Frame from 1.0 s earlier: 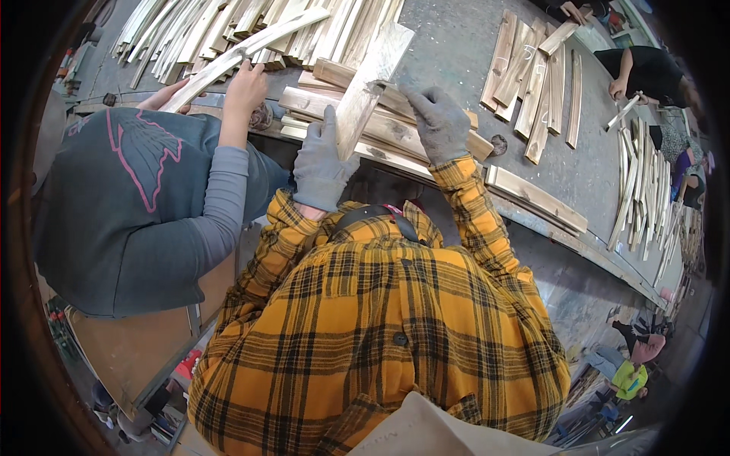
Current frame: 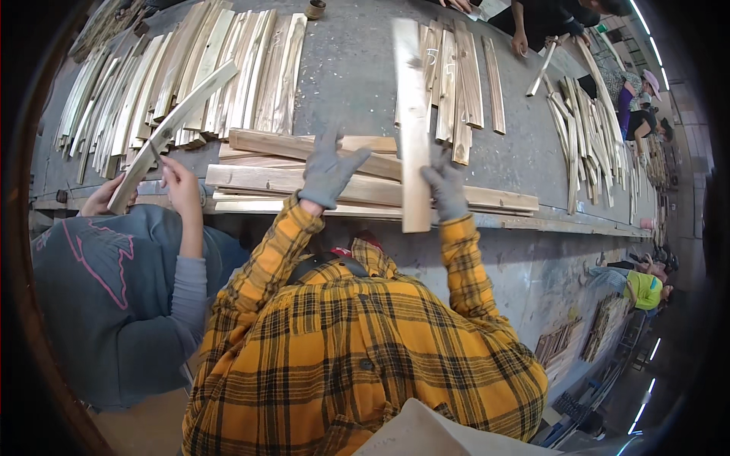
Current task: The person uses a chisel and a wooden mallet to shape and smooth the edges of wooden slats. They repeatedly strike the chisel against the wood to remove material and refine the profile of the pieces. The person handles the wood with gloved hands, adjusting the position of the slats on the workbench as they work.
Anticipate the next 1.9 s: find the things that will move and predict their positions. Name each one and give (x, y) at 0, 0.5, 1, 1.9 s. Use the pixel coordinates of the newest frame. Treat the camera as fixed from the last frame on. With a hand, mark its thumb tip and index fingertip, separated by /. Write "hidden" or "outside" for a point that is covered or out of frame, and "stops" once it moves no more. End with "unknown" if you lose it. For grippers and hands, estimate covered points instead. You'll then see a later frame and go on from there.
pale wide wooden slat: (413, 125) (442, 77) (442, 77) hidden
brown curved wooden slat: (325, 153) (325, 153) (308, 158) (253, 225)
small metal chisel-like scraper: (379, 129) (404, 126) (366, 142) (282, 107)
left hand: (368, 150)/(339, 120) (319, 220)/(311, 202) (315, 215)/(316, 205) (283, 231)/(258, 194)
right hand: (422, 169)/(419, 163) (395, 132)/(399, 120) (369, 161)/(372, 152) (301, 119)/(291, 106)

